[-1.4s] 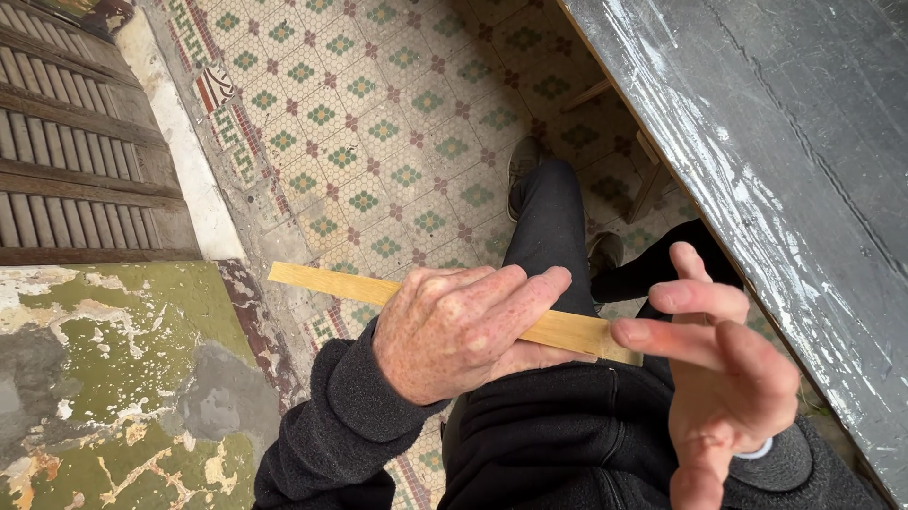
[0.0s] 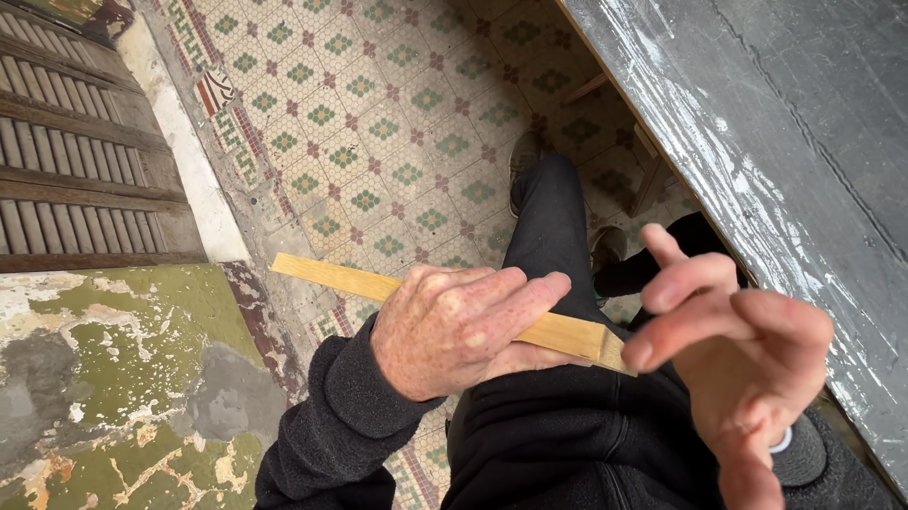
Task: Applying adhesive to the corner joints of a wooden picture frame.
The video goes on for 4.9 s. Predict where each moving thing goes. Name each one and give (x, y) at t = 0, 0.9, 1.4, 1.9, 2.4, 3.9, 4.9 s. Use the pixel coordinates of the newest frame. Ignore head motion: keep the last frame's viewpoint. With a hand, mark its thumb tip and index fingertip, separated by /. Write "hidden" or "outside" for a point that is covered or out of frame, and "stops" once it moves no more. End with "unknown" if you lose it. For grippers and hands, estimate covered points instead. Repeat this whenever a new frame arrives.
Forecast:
light wooden picture frame: (451, 309) (412, 211) (414, 242) (415, 237) (419, 238) (475, 230) (497, 234)
left hand: (565, 356)/(555, 279) (550, 284)/(549, 270) (578, 278)/(573, 261) (581, 285)/(577, 267) (582, 286)/(576, 267) (597, 301)/(579, 290) (592, 319)/(585, 283)
right hand: (771, 498)/(747, 294) (665, 473)/(708, 296) (622, 487)/(689, 326) (697, 452)/(766, 289) (721, 404)/(788, 277) (670, 498)/(760, 339) (630, 244)/(741, 107)

